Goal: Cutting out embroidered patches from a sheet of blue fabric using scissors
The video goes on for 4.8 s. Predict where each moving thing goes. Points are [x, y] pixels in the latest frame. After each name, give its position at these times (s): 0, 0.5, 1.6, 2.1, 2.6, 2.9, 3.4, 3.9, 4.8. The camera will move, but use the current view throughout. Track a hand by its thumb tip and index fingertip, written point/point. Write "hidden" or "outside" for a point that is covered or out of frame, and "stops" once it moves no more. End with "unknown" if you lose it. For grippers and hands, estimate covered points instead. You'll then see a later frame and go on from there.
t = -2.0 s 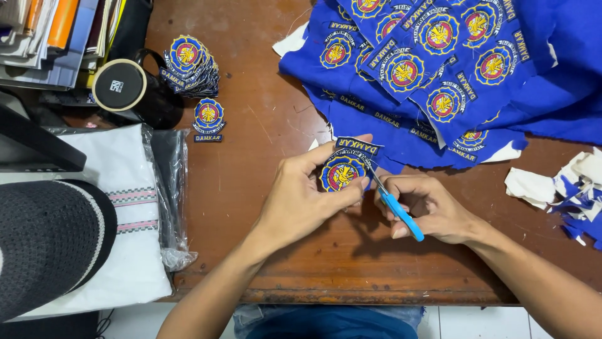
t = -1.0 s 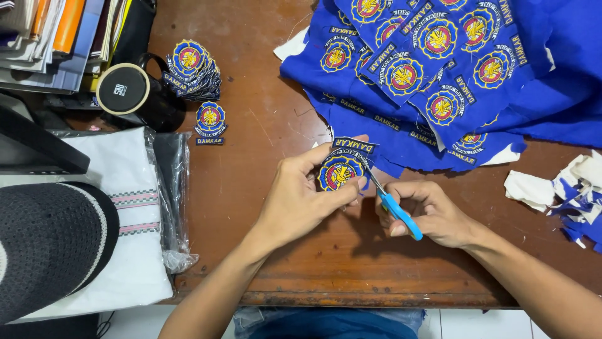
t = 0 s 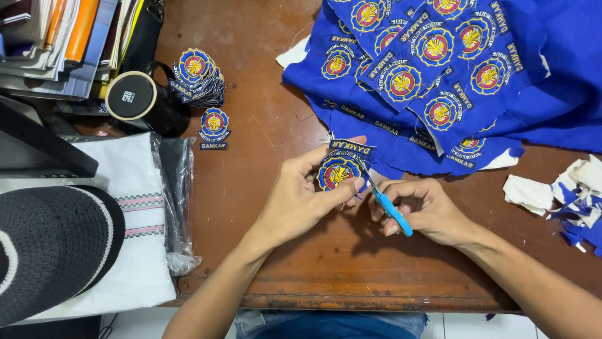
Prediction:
embroidered DAMKAR patch: [343, 169] [347, 172] [340, 160] [333, 150] [370, 183] [373, 191] [374, 192] [339, 159] [342, 165]
blue-handled scissors: [382, 199] [385, 201] [390, 201] [395, 200] [416, 172] [410, 174] [412, 172] [399, 191] [391, 200]
left hand: [365, 181]/[364, 154] [371, 186]/[371, 156] [361, 173]/[356, 159] [357, 157]/[351, 150] [388, 191]/[377, 172] [386, 189]/[382, 177] [385, 187]/[382, 179] [350, 150]/[344, 144] [352, 153]/[348, 144]
right hand: [376, 232]/[385, 221] [382, 235]/[384, 222] [388, 240]/[388, 218] [394, 236]/[411, 219] [397, 189]/[418, 191] [396, 194]/[419, 196] [397, 195]/[420, 198] [392, 223]/[407, 217] [396, 232]/[393, 233]

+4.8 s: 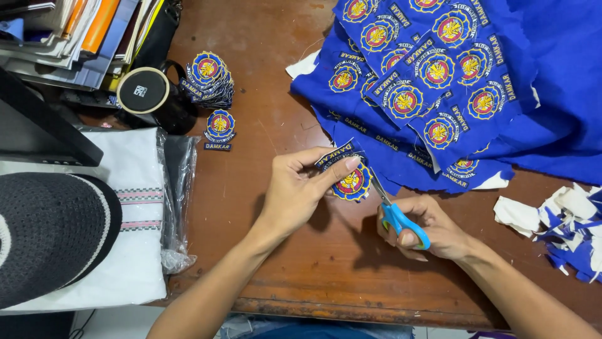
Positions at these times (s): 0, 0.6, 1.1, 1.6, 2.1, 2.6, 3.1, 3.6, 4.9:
embroidered DAMKAR patch: [346, 172] [361, 185] [364, 191] [362, 191] [361, 190] [361, 192] [341, 173] [336, 171] [353, 183]
left hand: [358, 161]/[353, 152] [377, 178]/[372, 169] [381, 185]/[376, 178] [377, 185]/[374, 177] [378, 185]/[376, 177] [373, 184]/[369, 177] [349, 161]/[345, 144] [350, 161]/[347, 139] [361, 182]/[357, 163]
right hand: [395, 240]/[391, 242] [389, 236]/[382, 232] [385, 240]/[384, 231] [384, 237]/[397, 230] [385, 238]/[393, 231] [384, 238]/[394, 229] [390, 242]/[395, 229] [385, 234]/[397, 225] [386, 247]/[392, 237]

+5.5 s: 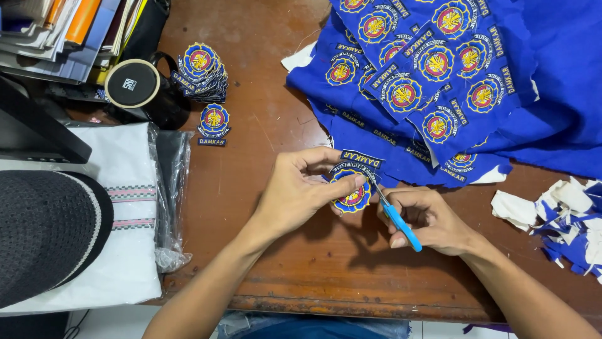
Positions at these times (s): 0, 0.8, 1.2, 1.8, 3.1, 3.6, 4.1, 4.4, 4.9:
embroidered DAMKAR patch: [353, 182] [355, 185] [355, 183] [359, 186] [365, 190] [336, 169] [364, 194] [366, 197] [336, 170]
blue-handled scissors: [389, 210] [390, 210] [390, 208] [421, 183] [414, 172] [395, 193] [413, 180] [404, 185] [398, 195]
left hand: [362, 178]/[359, 159] [363, 178]/[358, 161] [364, 175]/[357, 158] [362, 180]/[355, 161] [369, 188]/[365, 164] [347, 163]/[346, 151] [376, 188]/[374, 173] [377, 192]/[374, 177] [347, 164]/[347, 149]
right hand: [386, 246]/[392, 235] [391, 243]/[391, 234] [389, 242]/[387, 235] [397, 207]/[413, 203] [394, 194]/[412, 198] [391, 223]/[405, 223] [392, 201]/[414, 206] [390, 205]/[413, 208] [392, 228]/[423, 220]

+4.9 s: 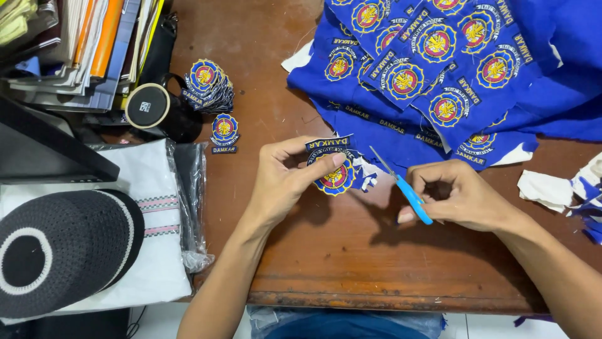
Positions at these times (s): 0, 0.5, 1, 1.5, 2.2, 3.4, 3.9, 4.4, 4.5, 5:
embroidered DAMKAR patch: [332, 167] [335, 170] [335, 171] [335, 172] [334, 171] [346, 168] stops
blue-handled scissors: [403, 186] [395, 202] [395, 201] [393, 200] [392, 199] [391, 197] stops
right hand: [399, 219]/[431, 209] [399, 240]/[425, 232] [397, 238]/[425, 229] [395, 236]/[424, 225] [392, 234]/[426, 221] [384, 231]/[400, 226] [383, 227]/[404, 225] [385, 229]/[403, 225] [383, 228]/[403, 224] [382, 224]/[408, 222]

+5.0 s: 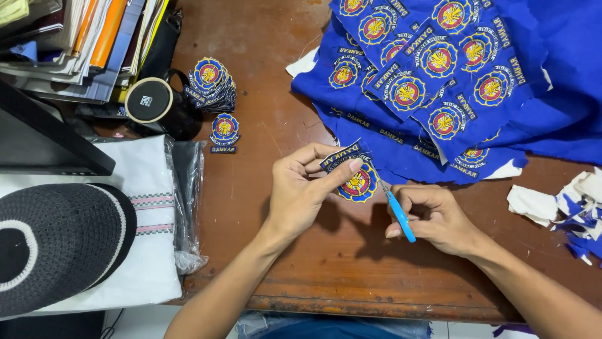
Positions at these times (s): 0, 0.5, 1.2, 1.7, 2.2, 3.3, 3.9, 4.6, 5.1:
right hand: [383, 231]/[408, 230] [384, 236]/[405, 234] [382, 232]/[408, 232] [384, 235]/[407, 235] [385, 235]/[408, 234] [389, 247]/[407, 238] [389, 239]/[408, 234] [386, 237]/[407, 232] [385, 230]/[413, 227]

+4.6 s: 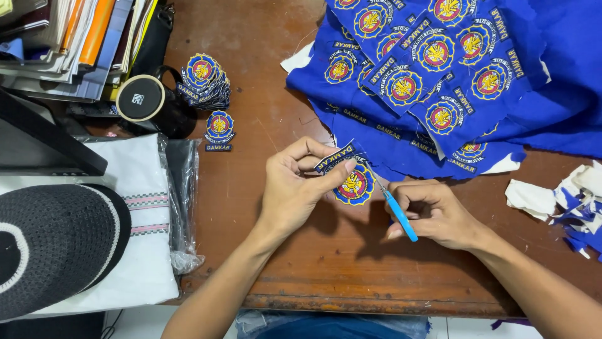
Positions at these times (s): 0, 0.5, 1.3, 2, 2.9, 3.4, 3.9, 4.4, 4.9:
right hand: [383, 234]/[405, 229] [382, 227]/[410, 223] [383, 232]/[411, 227] [387, 238]/[408, 232] [392, 244]/[414, 237] stops

